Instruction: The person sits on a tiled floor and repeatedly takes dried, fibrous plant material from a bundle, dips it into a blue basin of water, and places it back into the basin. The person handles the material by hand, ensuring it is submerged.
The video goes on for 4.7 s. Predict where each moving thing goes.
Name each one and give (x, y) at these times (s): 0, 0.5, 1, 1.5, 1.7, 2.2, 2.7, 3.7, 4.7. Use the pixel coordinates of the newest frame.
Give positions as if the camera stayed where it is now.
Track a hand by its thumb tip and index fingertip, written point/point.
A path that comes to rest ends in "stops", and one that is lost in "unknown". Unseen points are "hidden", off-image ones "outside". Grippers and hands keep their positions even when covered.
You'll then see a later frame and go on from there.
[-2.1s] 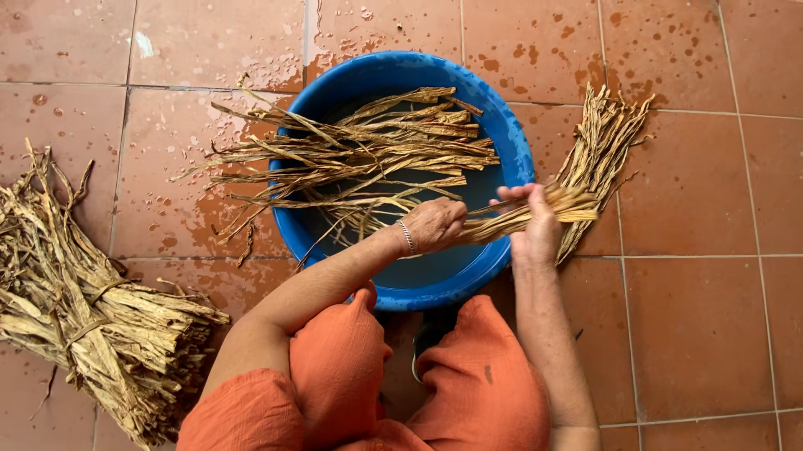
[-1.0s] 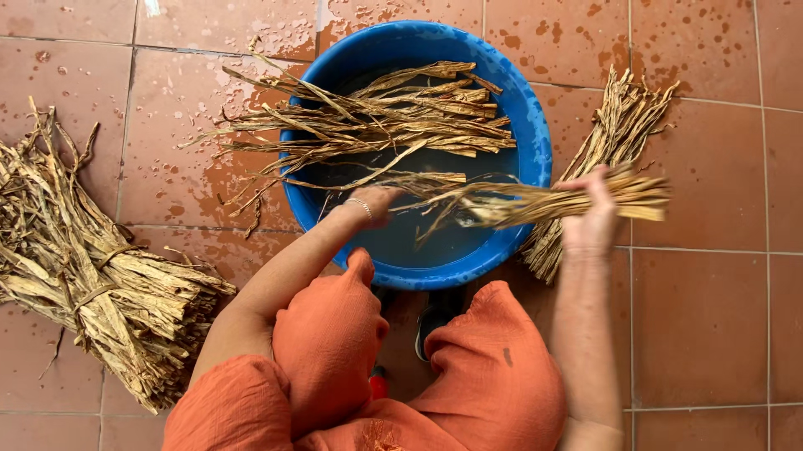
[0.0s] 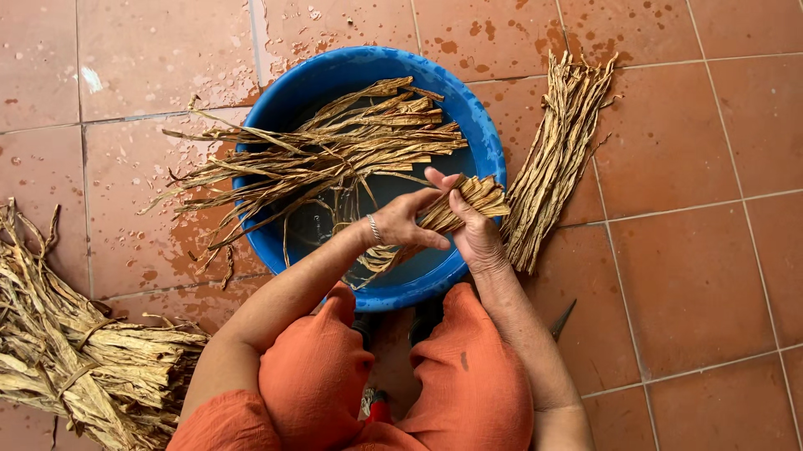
handful of dried fiber strips: (433, 222) (417, 225) (412, 225) (380, 236) (388, 229) (415, 205) (400, 201) (386, 251) (393, 226)
left hand: (442, 247)/(447, 200) (438, 240)/(437, 232) (441, 224)/(440, 222) (435, 230)/(429, 222) (435, 233)/(429, 216) (374, 222)/(362, 221) (352, 218)/(345, 217) (373, 274)/(356, 264) (347, 260)/(341, 241)
right hand: (455, 192)/(447, 182) (478, 166)/(459, 139) (491, 164)/(473, 135) (441, 199)/(425, 178) (456, 201)/(459, 208) (484, 190)/(498, 199) (456, 193)/(474, 197) (415, 249)/(385, 227) (452, 214)/(455, 215)

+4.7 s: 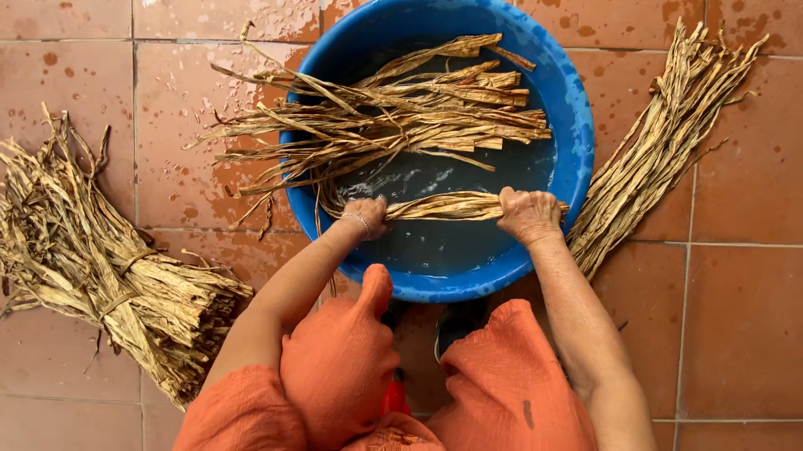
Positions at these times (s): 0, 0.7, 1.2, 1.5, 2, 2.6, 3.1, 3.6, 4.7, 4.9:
handful of dried fiber strips: (442, 207) (475, 201) (544, 179) (556, 192) (501, 224) (701, 140) (640, 162) (620, 176) hidden hidden
left hand: (386, 233)/(382, 210) (445, 203)/(444, 196) (421, 189)/(417, 180) (426, 181)/(413, 172) (390, 194)/(399, 184) (729, 87)/outside (452, 206)/(458, 197) (431, 208)/(433, 202) (407, 163)/(403, 81) (389, 149)/(369, 61)
right hand: (511, 207)/(514, 209) (540, 211)/(548, 208) (676, 187)/(695, 177) (672, 233)/(695, 214) (609, 278)/(599, 275) (623, 237)/(628, 238) (582, 233)/(596, 223) (570, 247)/(591, 243) (509, 223)/(508, 216) (504, 221)/(502, 216)

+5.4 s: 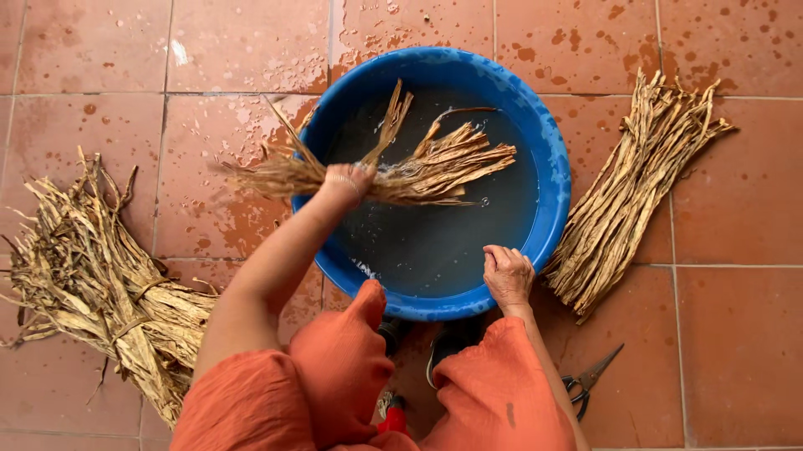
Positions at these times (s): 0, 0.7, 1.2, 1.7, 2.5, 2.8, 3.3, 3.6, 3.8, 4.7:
loose bunch of dried fiber strips: (383, 179) (359, 127) (344, 161) stops
thin bunch of dried fiber strips: hidden hidden hidden (382, 209) (481, 247) (464, 261) (425, 303) (419, 303) (422, 288) (464, 261)
left hand: (357, 191)/(366, 176) (359, 131)/(335, 144) (395, 213)/(394, 215) (439, 229)/(442, 224) (475, 251)/(469, 251) (434, 264)/(427, 265) (412, 246)/(416, 238) (440, 244)/(449, 233) (458, 248)/(462, 236) (446, 266)/(439, 265)
right hand: (489, 254)/(487, 252) (502, 260)/(499, 258) (496, 259)/(493, 257) (481, 243)/(481, 237) (587, 217)/(580, 215) (622, 220)/(620, 228) (474, 231)/(472, 230) (469, 230)/(460, 227) (475, 222)/(461, 216) (599, 231)/(589, 228)

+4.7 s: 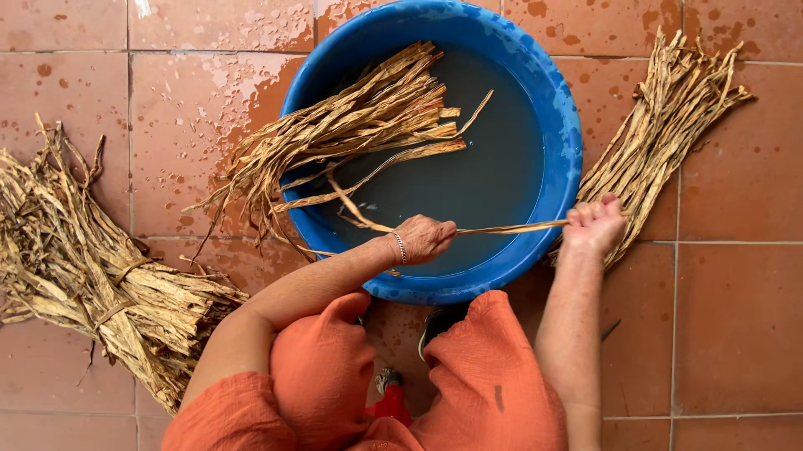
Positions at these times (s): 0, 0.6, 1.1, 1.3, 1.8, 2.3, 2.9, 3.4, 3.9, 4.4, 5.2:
thin bunch of dried fiber strips: (470, 232) (502, 215) (422, 263) (425, 261) (416, 244) (425, 226) (472, 212) (540, 228) (553, 204) (454, 227) (416, 245)
left hand: (451, 238)/(443, 237) (397, 230)/(405, 225) (413, 184)/(404, 167) (430, 204)/(427, 199) (458, 204)/(459, 205) (479, 210)/(470, 213) (472, 238)/(466, 233) (434, 236)/(430, 234) (376, 241)/(374, 231) (250, 160)/(257, 155) (376, 139)/(375, 133)
right hand: (619, 201)/(608, 197) (672, 190)/(649, 180) (456, 206)/(457, 202) (472, 195)/(468, 197) (465, 194)/(450, 181) (494, 190)/(477, 191) (601, 198)/(593, 196) (694, 224)/(685, 215) (704, 190)/(688, 179) (554, 182)/(537, 181) (444, 197)/(439, 196)

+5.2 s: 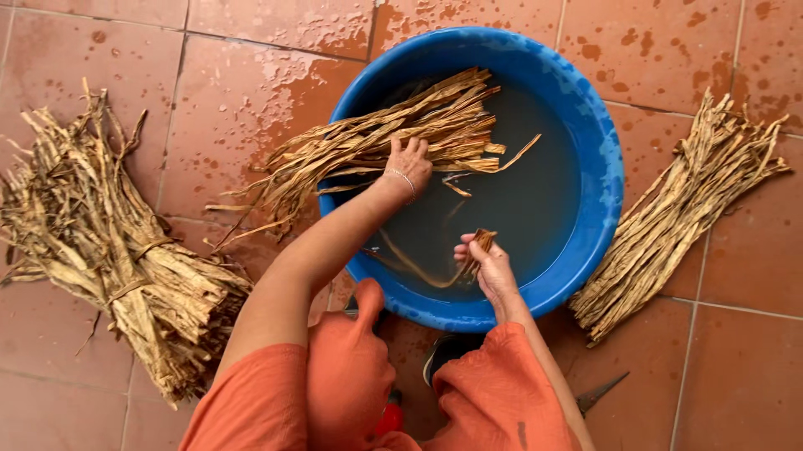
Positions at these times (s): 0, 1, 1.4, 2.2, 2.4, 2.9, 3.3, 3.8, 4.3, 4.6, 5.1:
thin bunch of dried fiber strips: (445, 279) (449, 288) (455, 293) (468, 270) (481, 245) (527, 253) (561, 273) (454, 299) (458, 292) (457, 294) (456, 281)
left hand: (421, 169)/(421, 162) (432, 233)/(424, 233) (447, 226)/(455, 201) (519, 224)/(510, 232) (511, 230)/(501, 236) (479, 259)/(471, 259) (413, 265)/(412, 259) (451, 245)/(459, 237) (453, 274)/(462, 257) (461, 279)/(467, 251) (465, 284)/(472, 261)
right hand: (480, 236)/(474, 234) (483, 236)/(486, 238) (498, 236)/(505, 238) (546, 200)/(528, 201) (565, 196)/(551, 197) (657, 240)/(653, 237) (710, 271)/(691, 269) (491, 253)/(488, 246) (507, 236)/(506, 235) (504, 242)/(498, 241) (500, 235)/(493, 230)

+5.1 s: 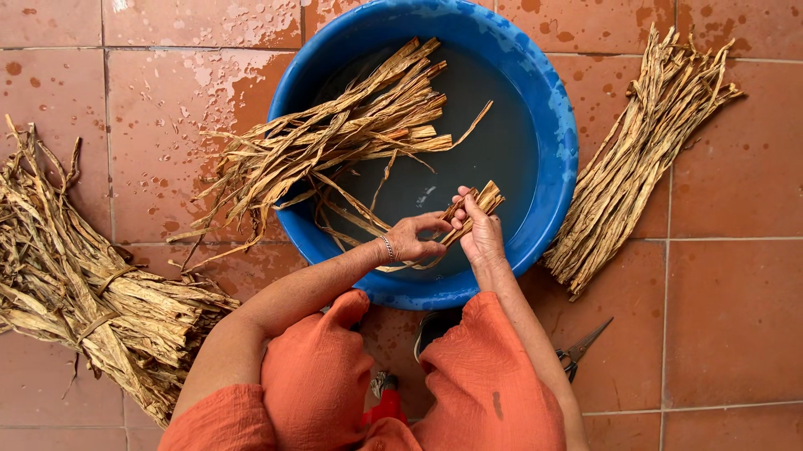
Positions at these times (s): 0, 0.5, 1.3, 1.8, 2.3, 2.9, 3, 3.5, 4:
thin bunch of dried fiber strips: (433, 248) (429, 238) (498, 212) (562, 220) (440, 229) (442, 263) (440, 261) (439, 249) (441, 236)
left hand: (442, 249)/(447, 226) (460, 204)/(456, 204) (455, 230)/(450, 226) (399, 232)/(402, 229) (401, 166)/(407, 150) (410, 159)/(413, 148) (422, 148)/(427, 135) (436, 179)/(430, 178) (403, 229)/(409, 216)
right hand: (470, 194)/(463, 190) (475, 185)/(463, 183) (619, 179)/(610, 177) (707, 203)/(701, 199) (440, 201)/(436, 206) (465, 210)/(463, 211) (470, 210)/(468, 212) (489, 200)/(475, 204) (481, 178)/(476, 177)

